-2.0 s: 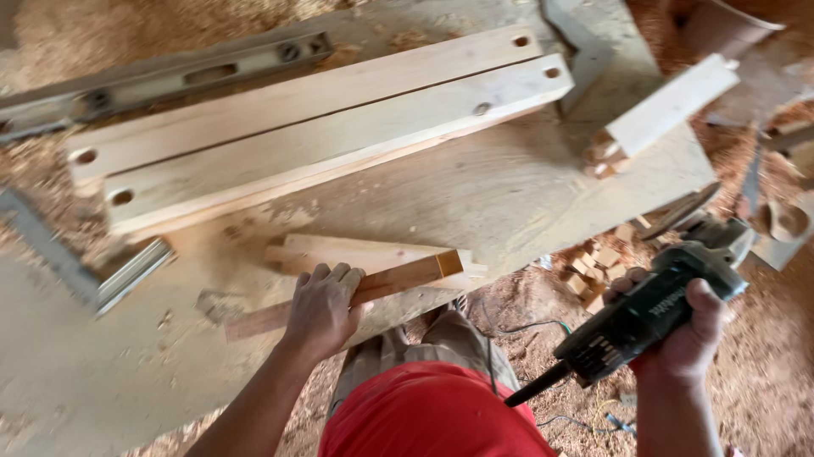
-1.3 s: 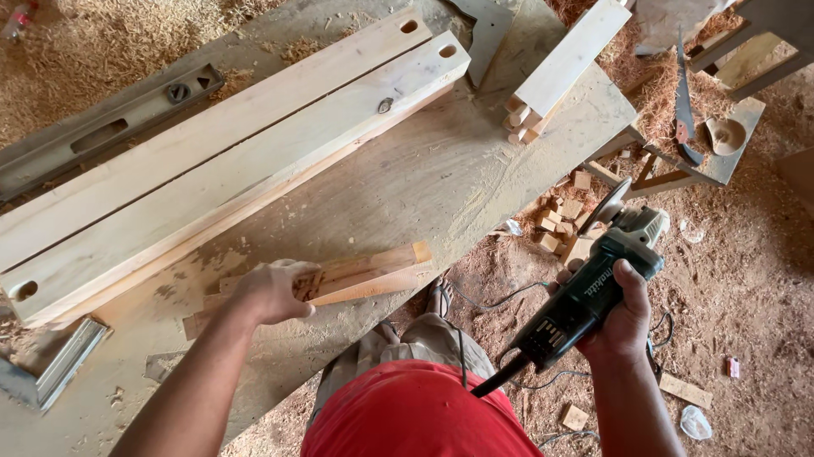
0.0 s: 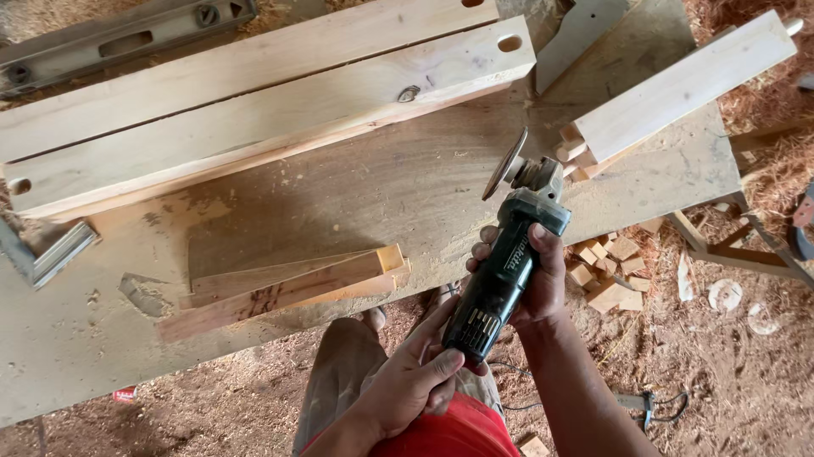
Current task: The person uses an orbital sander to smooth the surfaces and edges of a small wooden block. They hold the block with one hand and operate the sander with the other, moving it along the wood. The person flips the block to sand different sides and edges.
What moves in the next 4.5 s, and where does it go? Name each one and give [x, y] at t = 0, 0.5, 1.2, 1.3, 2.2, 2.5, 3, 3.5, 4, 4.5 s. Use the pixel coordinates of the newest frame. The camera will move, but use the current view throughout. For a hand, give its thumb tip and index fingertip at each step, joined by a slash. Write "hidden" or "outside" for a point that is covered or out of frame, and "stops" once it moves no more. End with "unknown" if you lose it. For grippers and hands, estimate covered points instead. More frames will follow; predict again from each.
dark green angle grinder with sanding disc: [509, 260] [490, 282] [422, 295] [423, 294] [419, 288] [423, 272] [466, 310] [482, 320] [449, 344] [431, 351]
short reddish wooden block with tenon ends: [285, 294] [274, 297] [265, 292] [265, 290] [266, 288] [266, 286] [268, 291] [262, 290] [256, 269] [231, 281]
left hand: [458, 349]/[452, 300] [353, 302]/[321, 256] [350, 281]/[334, 260] [349, 281]/[334, 260] [351, 282]/[336, 257] [351, 281]/[338, 257] [353, 286]/[336, 257] [313, 294]/[304, 261] [259, 310]/[245, 231] [195, 330]/[189, 278]
right hand: [536, 228]/[499, 217] [462, 281]/[478, 242] [387, 307]/[441, 257] [391, 310]/[439, 256] [389, 303]/[435, 249] [393, 287]/[439, 231] [436, 318]/[481, 271] [455, 333]/[502, 281] [418, 346]/[479, 308] [409, 351]/[467, 314]

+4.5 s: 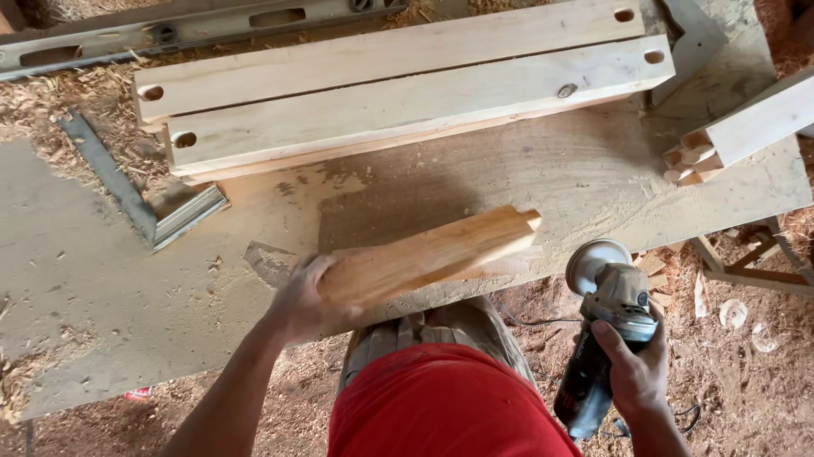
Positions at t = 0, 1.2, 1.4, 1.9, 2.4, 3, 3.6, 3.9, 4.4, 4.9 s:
dark green angle grinder with sanding disc: [610, 329] [570, 323] [512, 318] [512, 315] [471, 310] [387, 308] [410, 309] [447, 309] [553, 300] [426, 301]
short reddish wooden block with tenon ends: [420, 259] [422, 269] [419, 268] [438, 265] [443, 262] [434, 263] [438, 260] [436, 261] [445, 262] [443, 261]
left hand: [354, 311]/[333, 260] [346, 317]/[333, 260] [353, 312]/[340, 258] [333, 303]/[334, 276] [344, 297]/[342, 269] stops
right hand: [600, 327]/[634, 296] [552, 328]/[593, 287] [481, 326]/[523, 284] [484, 300]/[527, 268] [438, 311]/[478, 271] [352, 320]/[392, 272] [377, 324]/[416, 276] [413, 317]/[453, 271] [531, 273]/[563, 262] [391, 308]/[436, 273]

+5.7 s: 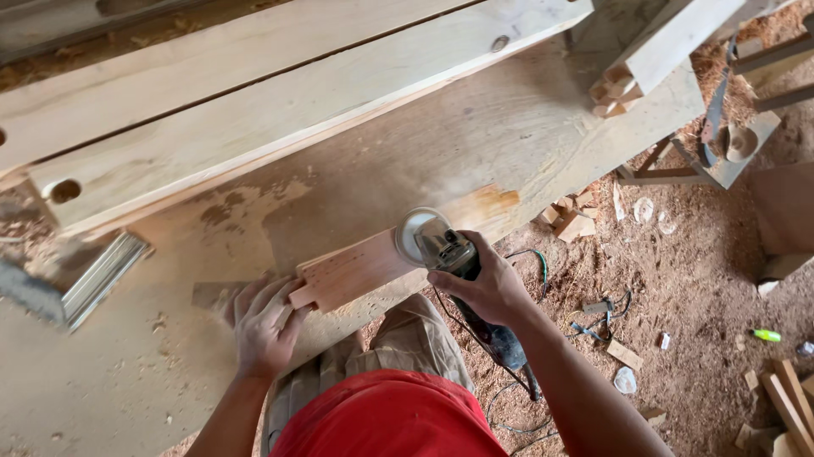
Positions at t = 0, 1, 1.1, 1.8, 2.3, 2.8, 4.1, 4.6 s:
dark green angle grinder with sanding disc: [459, 272] [514, 234] [515, 235] [521, 244] [468, 278] [377, 305] [479, 286] [394, 303]
short reddish wooden block with tenon ends: [404, 250] [394, 250] [393, 253] [383, 259] [395, 253] [403, 246] [427, 235] [416, 242]
left hand: [305, 306]/[298, 282] [297, 307]/[286, 290] [295, 307]/[282, 292] [290, 313]/[275, 297] [298, 313]/[285, 296] [303, 308]/[288, 292] [308, 287]/[308, 269] [304, 293]/[305, 279]
right hand: [431, 280]/[457, 236] [489, 232]/[511, 205] [493, 231]/[515, 209] [497, 239]/[517, 215] [440, 284]/[468, 241] [349, 333]/[375, 269] [450, 300]/[474, 244] [360, 328]/[391, 256]

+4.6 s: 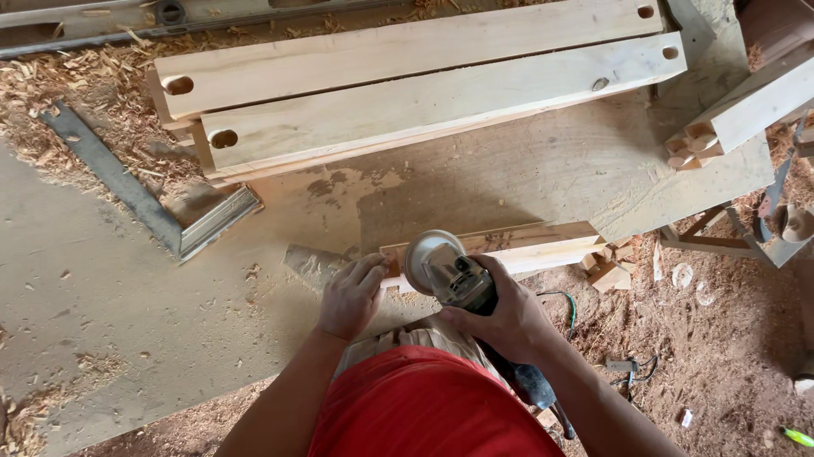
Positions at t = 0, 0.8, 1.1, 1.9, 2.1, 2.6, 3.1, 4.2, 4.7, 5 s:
dark green angle grinder with sanding disc: [474, 301] [611, 294] [675, 304] [546, 339] [559, 347] [489, 343] [537, 335] [656, 291] [660, 287] [648, 287]
short reddish wooden block with tenon ends: [491, 253] [479, 256] [469, 253] [504, 266] [497, 264] [502, 256] [493, 257] [493, 270] stops
left hand: [380, 281]/[385, 268] [370, 281]/[373, 269] [360, 281]/[362, 264] [447, 277]/[438, 256] [409, 301]/[400, 278] [405, 299]/[394, 273] [398, 299]/[386, 272] [545, 280]/[542, 219] [554, 273]/[535, 221] [558, 284]/[534, 222]
right hand: [444, 316]/[473, 259] [588, 286]/[607, 265] [650, 275]/[663, 267] [538, 370]/[557, 314] [541, 371]/[560, 310] [469, 375]/[488, 301] [512, 350]/[538, 294] [652, 291]/[652, 262] [651, 296]/[657, 255] [636, 293]/[646, 256]

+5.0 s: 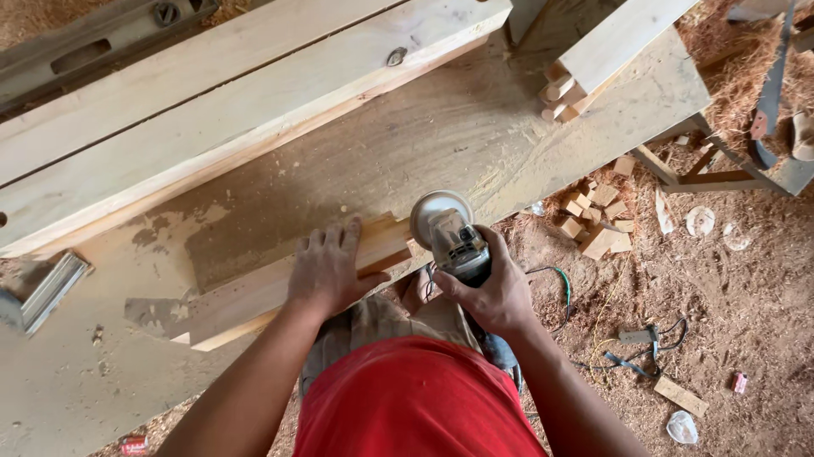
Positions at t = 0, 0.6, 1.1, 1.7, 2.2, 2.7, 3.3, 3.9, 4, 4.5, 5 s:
dark green angle grinder with sanding disc: [467, 267] [452, 267] [450, 265] [481, 265] [454, 271] [453, 268] [465, 264] [466, 260] [475, 256] [444, 264] [484, 263]
left hand: [389, 278]/[353, 216] [391, 283]/[355, 220] [388, 282]/[355, 220] [387, 286]/[357, 224] [378, 280]/[359, 227] [378, 280]/[359, 227] [373, 283]/[355, 224] [366, 288]/[351, 222] stops
right hand: [436, 279]/[476, 229] [423, 279]/[464, 230] [422, 277]/[463, 227] [451, 270]/[494, 234] [422, 282]/[464, 235] [421, 279]/[463, 233] [435, 273]/[478, 232] [435, 267]/[483, 228] [440, 263]/[488, 223] [413, 275]/[457, 225] [457, 267]/[504, 230]

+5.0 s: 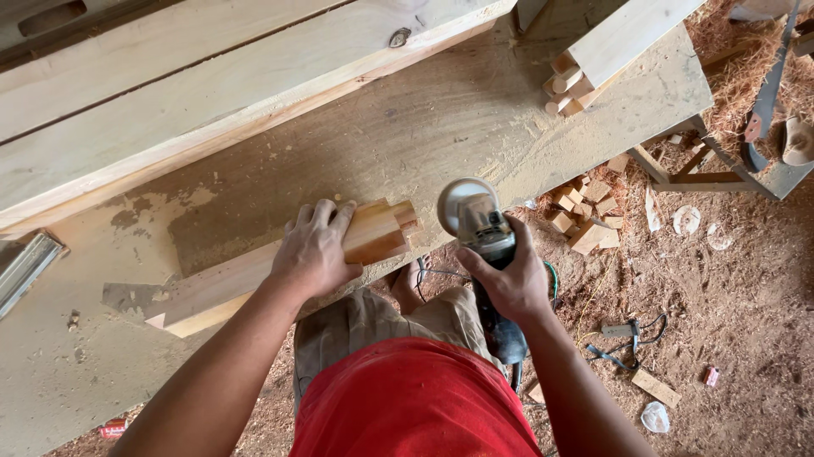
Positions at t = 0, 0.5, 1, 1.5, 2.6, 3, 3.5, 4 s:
dark green angle grinder with sanding disc: [487, 253] [471, 245] [454, 240] [452, 239] [456, 242] [476, 232] [452, 236] [483, 238]
short reddish wooden block with tenon ends: [282, 268] [280, 247] stops
left hand: [361, 273]/[347, 202] [367, 245]/[337, 209] stops
right hand: [461, 255]/[508, 219] [442, 258]/[488, 213] [422, 251]/[468, 202] [421, 251]/[466, 202] [425, 254]/[470, 206] [444, 241]/[489, 199] [420, 249]/[464, 201] [449, 243]/[497, 206]

